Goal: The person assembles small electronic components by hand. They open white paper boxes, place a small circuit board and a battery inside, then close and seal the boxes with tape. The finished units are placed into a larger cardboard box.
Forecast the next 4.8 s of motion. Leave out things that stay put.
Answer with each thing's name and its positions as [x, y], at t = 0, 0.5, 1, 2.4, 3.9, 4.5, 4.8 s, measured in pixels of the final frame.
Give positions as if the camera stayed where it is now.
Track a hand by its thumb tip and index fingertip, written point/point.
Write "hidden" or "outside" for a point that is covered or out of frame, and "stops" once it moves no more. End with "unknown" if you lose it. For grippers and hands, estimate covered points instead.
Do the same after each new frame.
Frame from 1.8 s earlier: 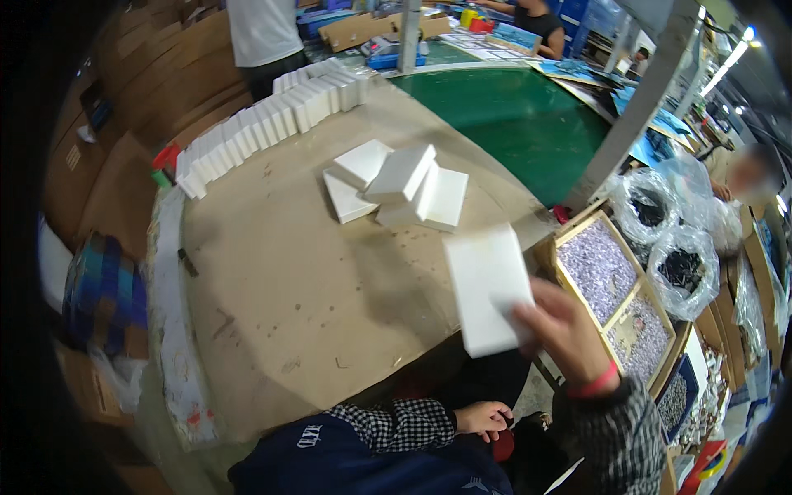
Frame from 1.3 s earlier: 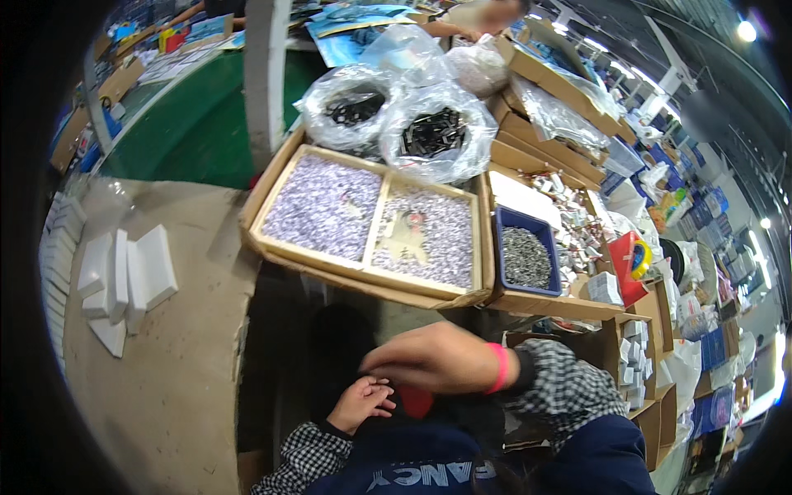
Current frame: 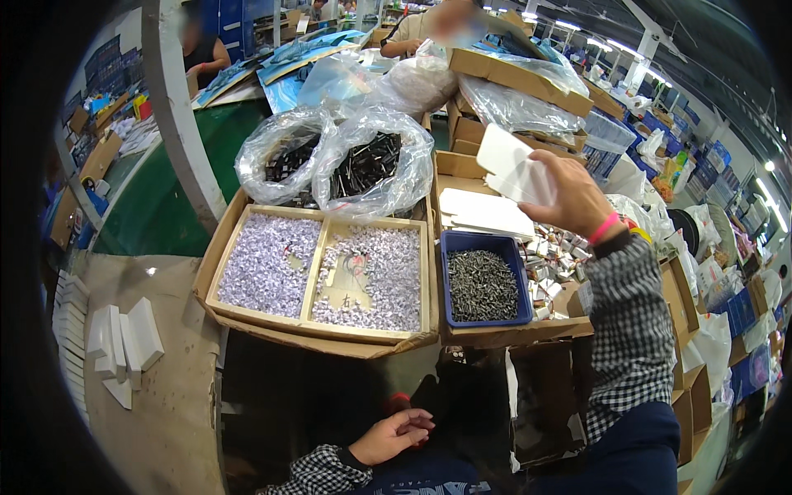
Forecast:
white paper box with flaps: [517, 170] [433, 440] [446, 444] [447, 440] [439, 443] [439, 436] [441, 431]
left hand: [422, 432]/[430, 415] [463, 473]/[434, 380] [462, 468]/[439, 406] [431, 432]/[422, 400] [419, 435]/[420, 424] [434, 438]/[422, 407] [451, 459]/[420, 406]
right hand: [525, 205]/[537, 155] [454, 473]/[446, 396] [444, 472]/[447, 406] [464, 447]/[449, 418] [454, 446]/[456, 430] [447, 443]/[463, 413] [444, 448]/[457, 409]

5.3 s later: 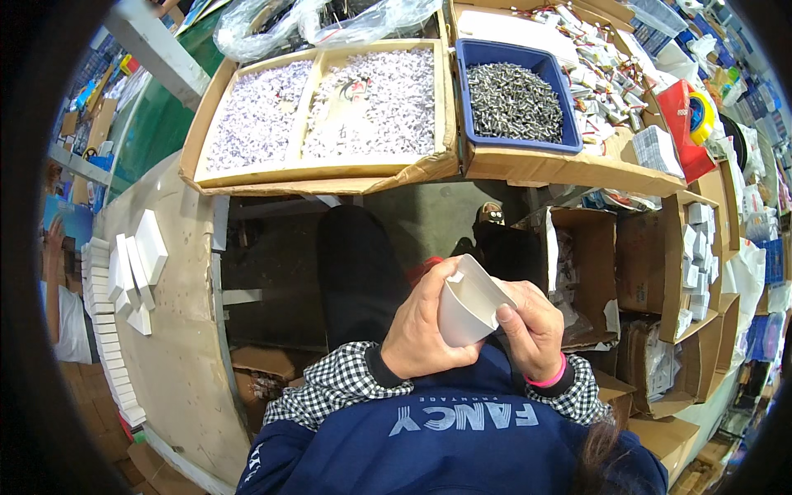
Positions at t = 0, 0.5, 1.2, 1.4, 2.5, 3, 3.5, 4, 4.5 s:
white paper box with flaps: [470, 304] [461, 312] [467, 320] [465, 314] [461, 317] [474, 327] [471, 326] [470, 327] [469, 321]
left hand: [476, 343]/[459, 262] [464, 332]/[457, 261] [462, 330]/[465, 276] [467, 334]/[463, 265] [471, 347]/[462, 270] [477, 354]/[476, 281] [475, 354]/[472, 276] [477, 350]/[472, 276] [480, 345]/[475, 268]
right hand: [495, 309]/[489, 284] [472, 324]/[475, 296] [470, 319]/[472, 287] [478, 309]/[478, 281] [467, 341]/[475, 299] [477, 341]/[480, 302] [474, 335]/[471, 295] [470, 334]/[471, 298] [469, 327]/[471, 289]

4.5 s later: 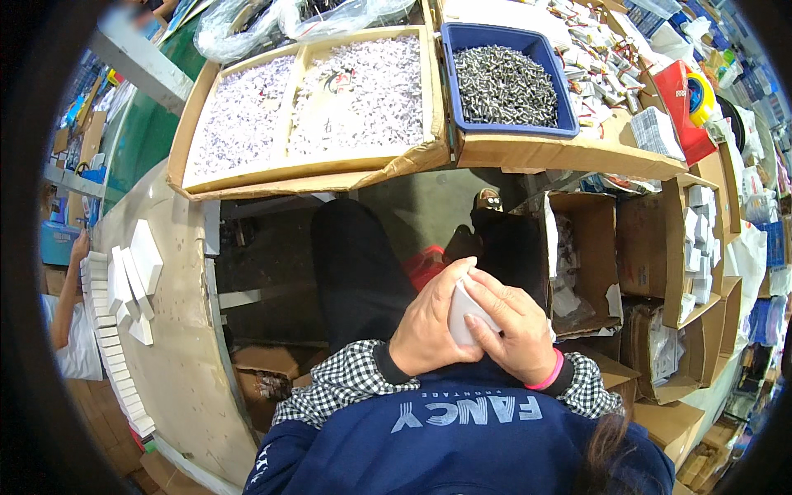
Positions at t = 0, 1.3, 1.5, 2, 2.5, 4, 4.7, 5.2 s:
white paper box with flaps: [468, 314] [479, 290] [480, 290] [476, 294] [473, 296] [459, 274] stops
left hand: [481, 337]/[471, 260] [457, 279]/[457, 256] [460, 278]/[460, 254] [462, 292]/[456, 255] [458, 297]/[453, 260] [447, 299]/[440, 266] [440, 300]/[442, 271] [447, 306]/[437, 272]
right hand: [468, 321]/[468, 281] [720, 164]/[719, 159] [710, 136]/[698, 144] [720, 139]/[712, 143] [710, 158]/[699, 156] [479, 274]/[485, 238] [466, 275]/[478, 230] [455, 280]/[487, 227]

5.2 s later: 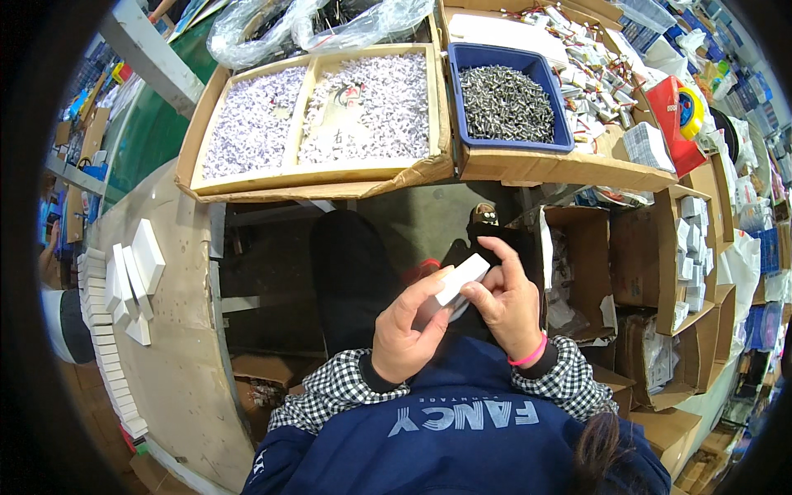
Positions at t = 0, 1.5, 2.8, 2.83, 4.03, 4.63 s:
white paper box with flaps: [459, 286] [452, 282] [465, 279] [467, 277] [444, 279] [443, 276]
folded printed paper leaflet: hidden hidden [646, 148] [645, 151] [664, 105] [618, 98]
left hand: [448, 313]/[440, 279] [474, 321]/[450, 252] [477, 317]/[458, 251] [480, 315]/[460, 250] [467, 320]/[439, 251] [465, 317]/[441, 248]
right hand: [456, 288]/[486, 238] [655, 159]/[649, 147] [655, 154]/[660, 139] [656, 156]/[658, 137] [665, 104]/[670, 110] [616, 114]/[608, 102]

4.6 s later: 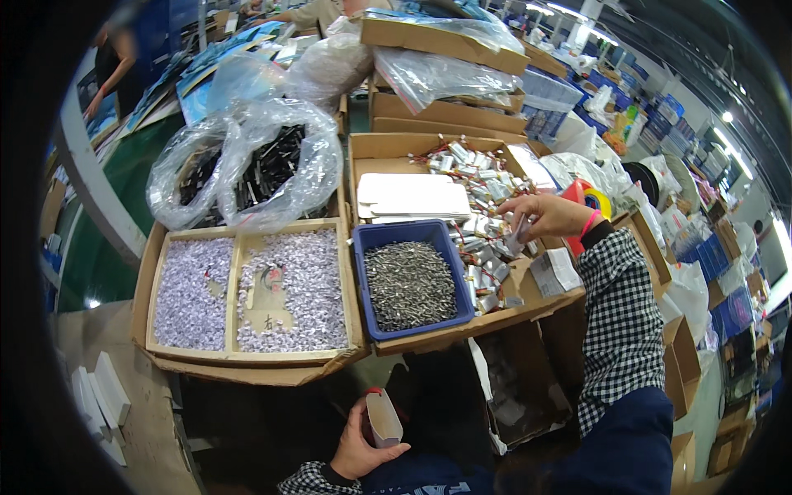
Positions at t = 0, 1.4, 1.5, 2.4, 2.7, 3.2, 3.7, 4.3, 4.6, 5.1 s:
white paper box with flaps: [382, 420] [359, 412] [353, 413] [349, 407] [355, 398] [363, 405] [362, 404] [367, 407] [360, 405] [358, 397]
folded printed paper leaflet: [522, 226] [390, 393] [372, 397] [355, 400] hidden hidden hidden hidden hidden hidden
left hand: [410, 450]/[376, 396] [375, 424]/[326, 395] [368, 423]/[321, 396] [364, 418]/[321, 390] [367, 415]/[323, 388] [379, 424]/[342, 390] [376, 422]/[351, 393] [379, 423]/[341, 376] [374, 423]/[340, 375] [373, 420]/[346, 393]
right hand: [522, 243]/[514, 232] [388, 408]/[385, 381] [369, 405]/[370, 386] [362, 415]/[367, 404] [376, 403]/[369, 393] [313, 216]/[308, 211] [319, 143]/[317, 146] [232, 155]/[235, 151] [239, 153]/[243, 149] [240, 235]/[229, 220]

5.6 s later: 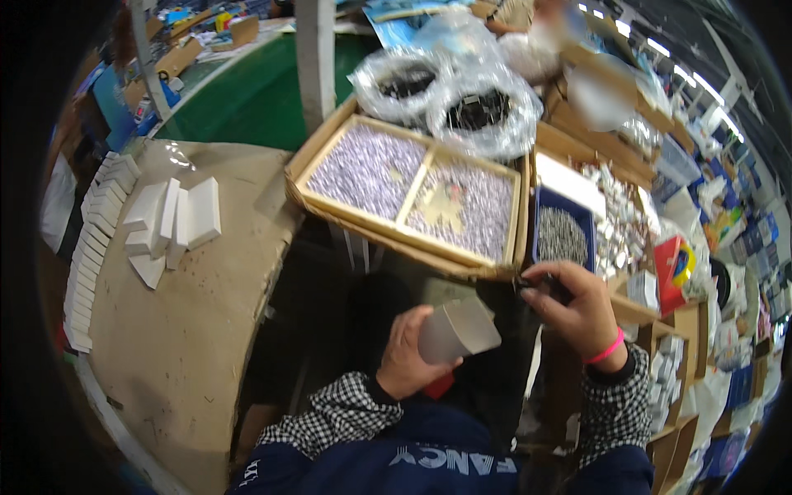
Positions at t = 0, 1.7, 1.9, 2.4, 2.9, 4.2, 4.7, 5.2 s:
white paper box with flaps: [455, 330] [436, 331] [435, 341] [423, 331] [418, 325] [418, 317] [450, 346] [466, 353]
folded printed paper leaflet: hidden [433, 333] [429, 340] [418, 331] hidden hidden [445, 345] [460, 349]
left hand: [455, 360]/[431, 310] [449, 370]/[417, 305] [446, 377]/[418, 308] [435, 365]/[401, 303] [430, 356]/[397, 306] [431, 346]/[396, 298] [462, 377]/[431, 319] [472, 380]/[452, 326]
right hand: [528, 296]/[530, 277] [466, 215]/[470, 211] [466, 218]/[470, 212] [469, 195]/[469, 191] [410, 171]/[415, 171] [436, 291]/[424, 283] [535, 328]/[528, 319] [575, 254]/[574, 244]

